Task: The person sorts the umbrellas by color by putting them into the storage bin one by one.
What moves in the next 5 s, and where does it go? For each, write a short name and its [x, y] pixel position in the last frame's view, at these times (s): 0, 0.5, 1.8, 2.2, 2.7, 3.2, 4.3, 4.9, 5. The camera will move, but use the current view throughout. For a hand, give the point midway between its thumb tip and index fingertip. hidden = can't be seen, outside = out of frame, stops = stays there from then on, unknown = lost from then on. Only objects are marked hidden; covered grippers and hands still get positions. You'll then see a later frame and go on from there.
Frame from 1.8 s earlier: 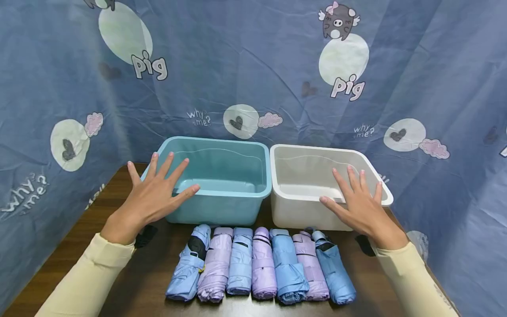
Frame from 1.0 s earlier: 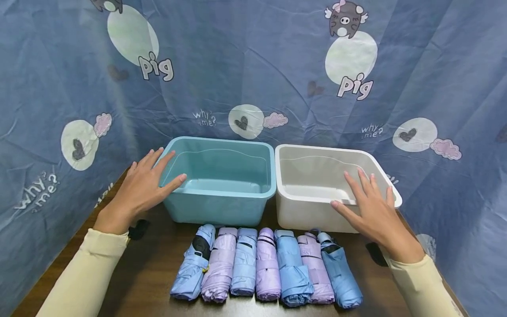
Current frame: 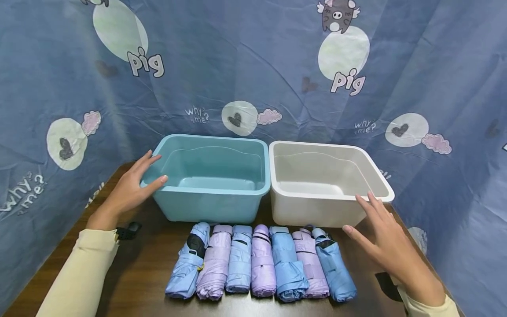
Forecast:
blue folded umbrella with black patch: [334, 267] [334, 267] [334, 266] [334, 265] [335, 264] [338, 259] [304, 220] [265, 174] [257, 167]
right hand: [342, 211] [335, 227] [313, 247] [314, 247] [317, 244] [321, 239] [289, 202] [251, 157] [245, 152]

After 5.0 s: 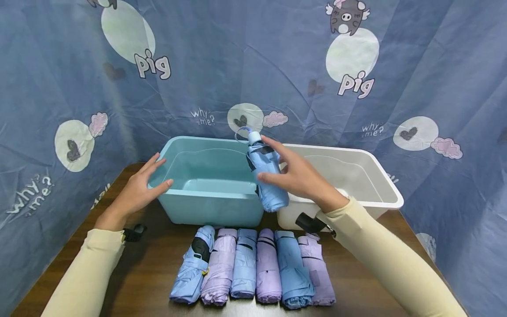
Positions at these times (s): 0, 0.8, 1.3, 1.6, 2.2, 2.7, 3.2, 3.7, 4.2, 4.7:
blue folded umbrella with black patch: [266, 173] [207, 151] [190, 161] [178, 165] [178, 172] [179, 176] [198, 185] stops
right hand: [252, 156] [198, 132] [185, 143] [176, 148] [174, 162] [176, 169] [172, 166] [174, 160] [190, 158] [218, 164]

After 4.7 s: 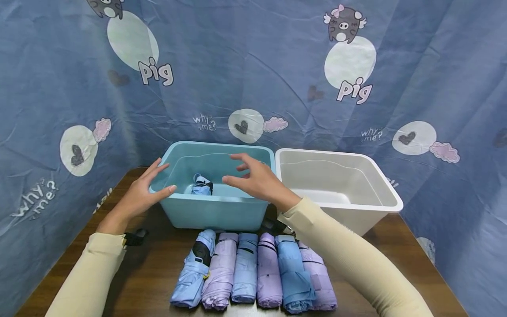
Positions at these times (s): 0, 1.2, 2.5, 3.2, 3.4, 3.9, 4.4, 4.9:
lilac folded umbrella: [319, 277] [319, 277] [319, 277] [322, 271] [323, 270] [322, 269] [324, 268] [330, 263]
right hand: [219, 167] [298, 192] [308, 242] [304, 255] [304, 254] [301, 258] [302, 256] [311, 251]

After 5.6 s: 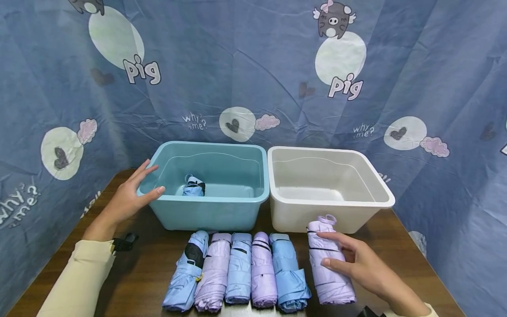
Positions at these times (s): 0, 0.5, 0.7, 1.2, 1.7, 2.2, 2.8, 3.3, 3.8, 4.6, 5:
lilac folded umbrella: [330, 262] [332, 248] [330, 236] [321, 207] [305, 181] [299, 169] [291, 177] [287, 182] [284, 186] [283, 192] [283, 192]
right hand: [312, 247] [315, 231] [314, 221] [306, 193] [293, 170] [289, 158] [280, 169] [276, 179] [276, 184] [277, 173] [280, 170]

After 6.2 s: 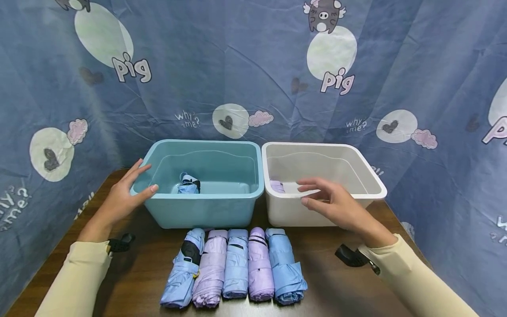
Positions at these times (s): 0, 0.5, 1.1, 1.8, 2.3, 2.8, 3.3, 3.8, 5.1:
blue folded umbrella: [285, 267] [285, 267] [285, 267] [285, 267] [284, 268] [285, 267] [284, 265] [288, 259] [272, 228]
right hand: [291, 192] [289, 212] [280, 234] [273, 247] [265, 250] [265, 247] [267, 246] [272, 242] [256, 211]

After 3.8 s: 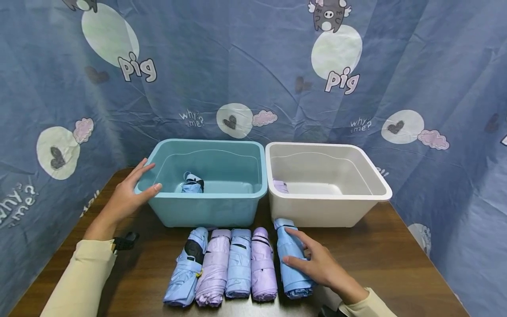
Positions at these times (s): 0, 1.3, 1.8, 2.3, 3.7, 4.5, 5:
blue folded umbrella: [292, 259] [277, 227] [256, 198] [230, 170] [182, 167] [178, 172] [175, 185]
right hand: [276, 241] [260, 209] [240, 179] [214, 152] [173, 153] [171, 161] [170, 160]

